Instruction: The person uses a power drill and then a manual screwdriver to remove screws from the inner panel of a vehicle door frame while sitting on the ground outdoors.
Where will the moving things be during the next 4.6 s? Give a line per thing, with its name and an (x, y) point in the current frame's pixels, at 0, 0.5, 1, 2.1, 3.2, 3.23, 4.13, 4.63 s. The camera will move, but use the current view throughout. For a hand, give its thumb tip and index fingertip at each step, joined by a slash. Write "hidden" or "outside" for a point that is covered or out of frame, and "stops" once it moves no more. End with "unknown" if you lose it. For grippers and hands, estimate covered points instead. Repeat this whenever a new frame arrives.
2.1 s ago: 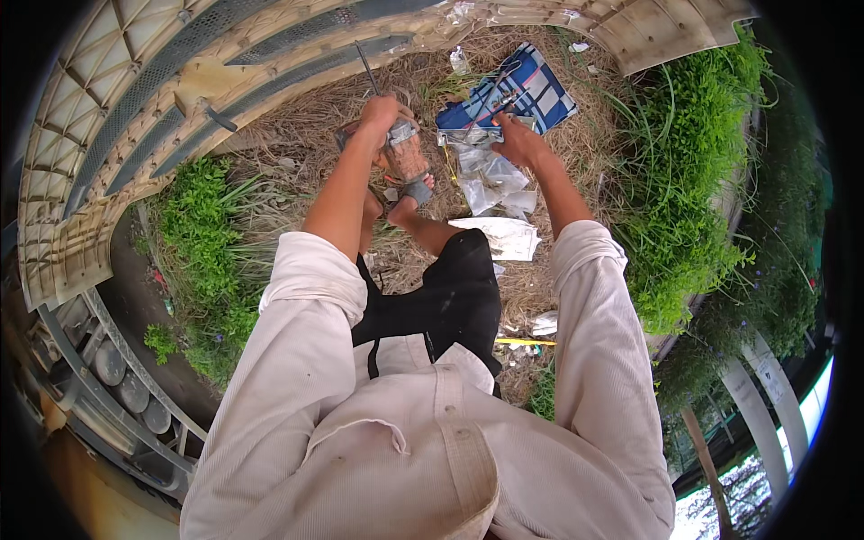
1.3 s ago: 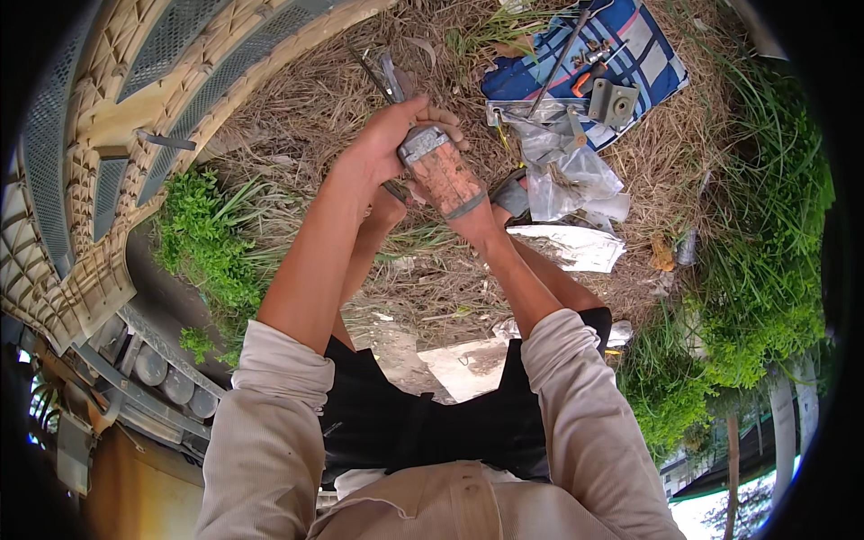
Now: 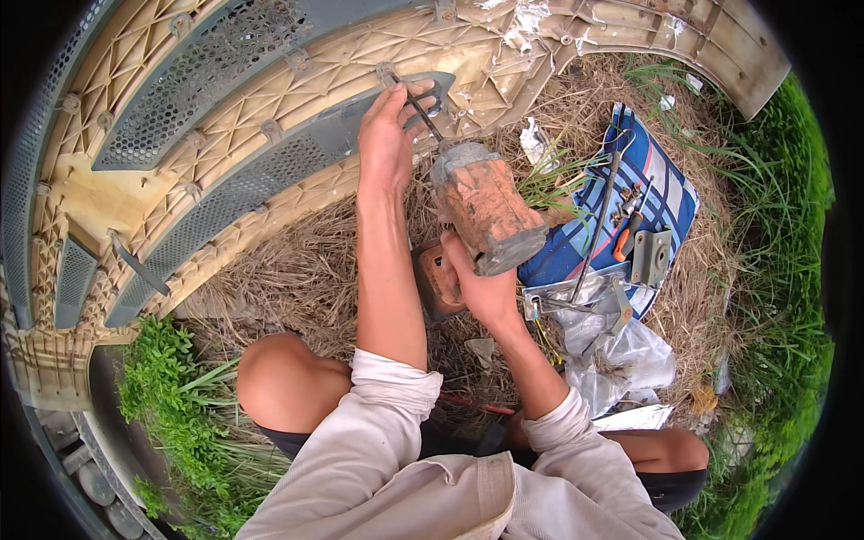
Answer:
orange cordless power drill: (479, 213) (479, 212) (487, 208) (477, 197) (417, 196) (415, 196) (382, 186) (389, 240)
left hand: (397, 87)/(418, 89) (394, 88)/(419, 87) (398, 81)/(425, 81) (407, 84)/(403, 90) (366, 64)/(385, 59) (365, 64)/(384, 59) (360, 73)/(371, 64) (404, 58)/(397, 65)
right hand: (446, 233)/(448, 228) (446, 234)/(450, 239) (435, 241)/(441, 225) (431, 222)/(430, 216) (412, 224)/(426, 189) (410, 225)/(424, 190) (397, 243)/(418, 202) (384, 281)/(428, 223)

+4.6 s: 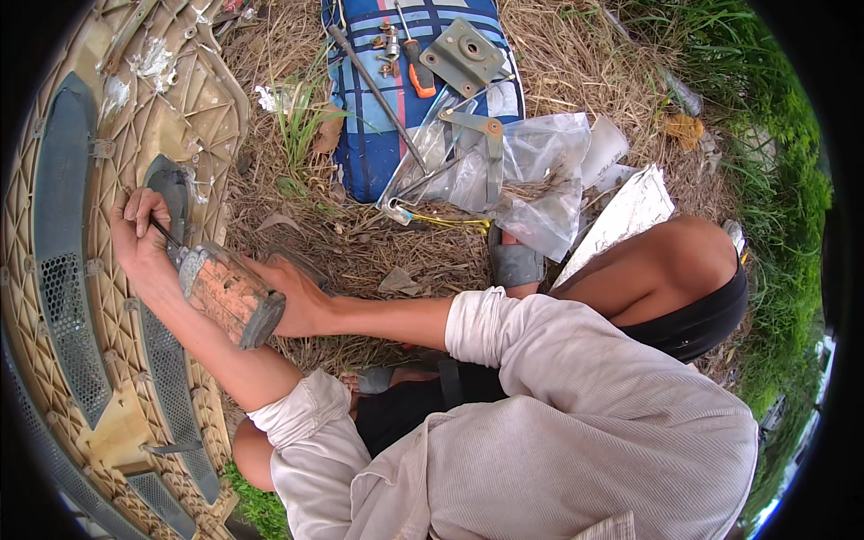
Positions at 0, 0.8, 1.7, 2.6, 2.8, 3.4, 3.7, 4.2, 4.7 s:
orange cordless power drill: (229, 293) (348, 231) (262, 260) (285, 255) (289, 256) stops
left hand: (127, 190)/(128, 198) (387, 73)/(396, 76) (182, 214)/(197, 206) (213, 224)/(225, 227) (218, 223)/(228, 225) (212, 226)/(226, 224) (214, 223)/(227, 221) stops
right hand: (245, 325)/(235, 257) (311, 270)/(317, 236) (257, 305)/(250, 276) (268, 301)/(264, 294) (274, 301)/(267, 292) (274, 297)/(266, 290) (273, 294)/(270, 293) (267, 296)/(268, 297) (267, 285)/(273, 292)

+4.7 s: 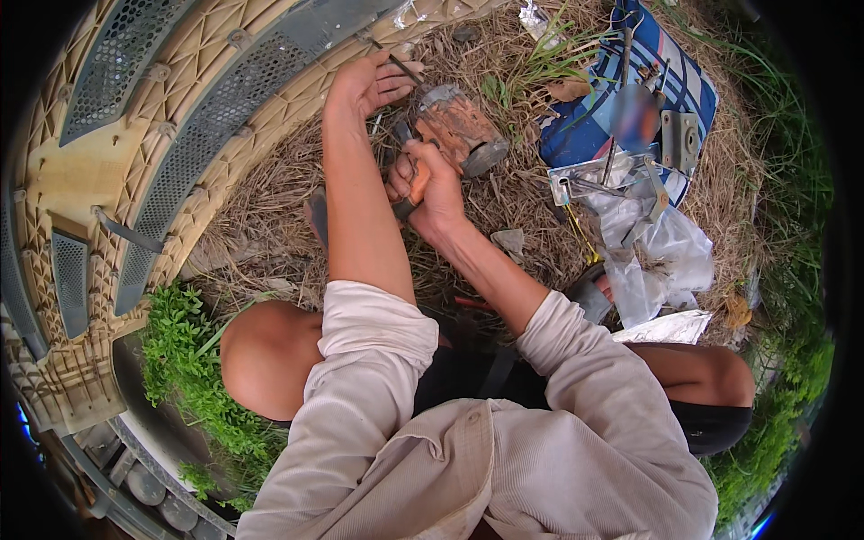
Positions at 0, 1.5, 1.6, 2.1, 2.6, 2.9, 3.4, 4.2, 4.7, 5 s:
orange cordless power drill: (448, 139) (464, 139) (468, 137) (461, 137) (431, 144) (483, 145) (517, 105) (388, 145) (346, 154) (339, 155)
left hand: (383, 52)/(404, 58) (356, 39)/(377, 33) (356, 37)/(376, 32) (348, 36)/(371, 32) (355, 46)/(367, 49) (388, 9)/(400, 17) (654, 96)/(642, 77) (261, 54)/(286, 55) (255, 44)/(276, 45) (251, 48)/(272, 47)
right hand: (409, 145)/(407, 157) (430, 152)/(426, 154) (432, 151)/(427, 152) (423, 149)/(423, 169) (412, 166)/(410, 163) (457, 166)/(445, 158) (506, 145)/(504, 164) (361, 181)/(357, 157) (322, 196)/(320, 142) (317, 197)/(318, 136)

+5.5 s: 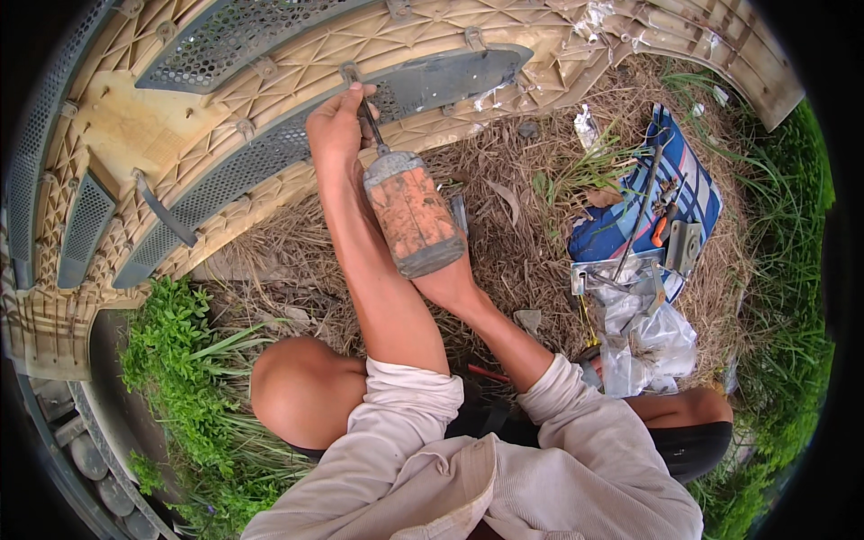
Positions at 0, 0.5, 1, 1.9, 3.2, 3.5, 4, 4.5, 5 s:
orange cordless power drill: (414, 213) (405, 216) (407, 220) (411, 209) (406, 218) (392, 227) (391, 225) (393, 259) (378, 267)
left hand: (355, 84)/(372, 91) (353, 86)/(371, 88) (357, 88)/(372, 91) (356, 86)/(374, 86) (348, 90)/(383, 84) (353, 85)/(384, 92) (346, 84)/(373, 87) (339, 122)/(365, 127) (319, 181)/(335, 193)
right hand: (385, 248)/(407, 185) (389, 248)/(403, 193) (393, 250)/(411, 183) (398, 242)/(410, 190) (432, 233)/(435, 194) (388, 242)/(402, 193) (395, 236)/(406, 197) (411, 265)/(413, 233) (395, 278)/(393, 254)

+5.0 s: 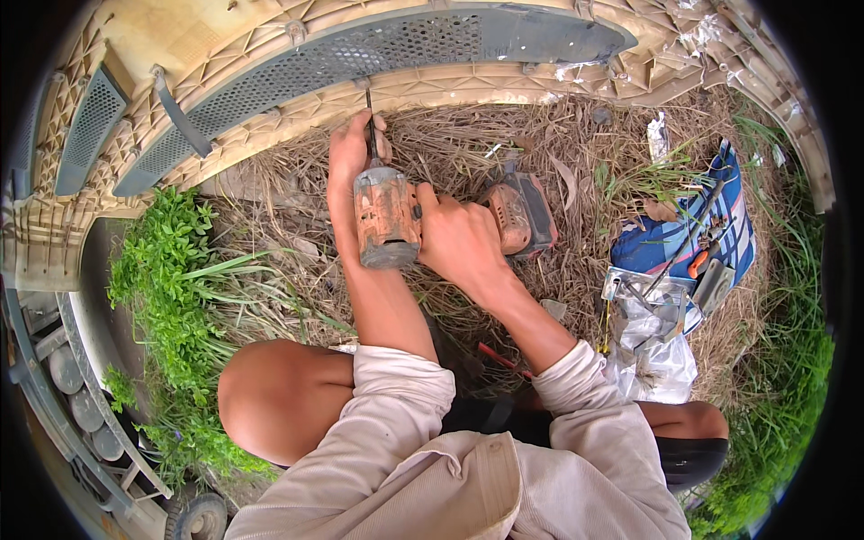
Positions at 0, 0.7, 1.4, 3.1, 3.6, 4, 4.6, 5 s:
orange cordless power drill: (412, 216) (411, 211) (401, 219) (369, 235) (368, 234) (372, 229) (373, 227) (385, 234)
left hand: (366, 107)/(381, 124) (365, 107)/(377, 121) (363, 111)/(369, 126) (349, 195)/(302, 209) (352, 194)/(313, 207) (352, 186)/(328, 203) (357, 169)/(315, 183) (297, 130)/(294, 138)
right hand: (429, 233)/(434, 206) (424, 222)/(429, 198) (415, 222)/(417, 208) (381, 233)/(384, 227) (381, 235)/(384, 227) (385, 232)/(388, 221) (384, 230)/(388, 219) (408, 240)/(414, 219)

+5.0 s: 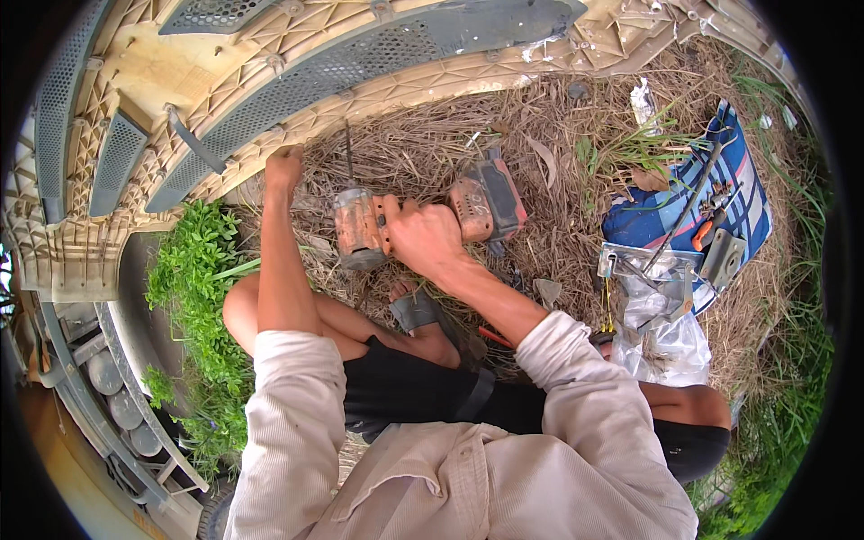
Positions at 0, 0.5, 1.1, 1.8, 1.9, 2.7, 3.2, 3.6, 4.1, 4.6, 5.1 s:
orange cordless power drill: (385, 223) (388, 241) (627, 351) hidden (784, 111) (339, 149) (373, 148) (364, 148) (372, 146) (346, 137) (315, 162)
left hand: (309, 138)/(308, 145) (355, 121)/(346, 121) (662, 193)/(649, 186) (569, 68)/(567, 38) (482, 1)/outside (303, 61)/(336, 55) (309, 61)/(334, 60) (307, 59)/(331, 62) (308, 60)/(334, 64) (298, 67)/(321, 68) (266, 101)/(276, 117)
right hand: (407, 227)/(409, 208) (411, 243)/(417, 208) (604, 394)/(640, 326) (806, 159)/(791, 140) (776, 141)/(765, 105) (350, 192)/(353, 152) (337, 187)/(343, 143) (327, 179)/(324, 147) (346, 184)/(351, 152) (334, 175)/(345, 151) (312, 186)/(326, 169)

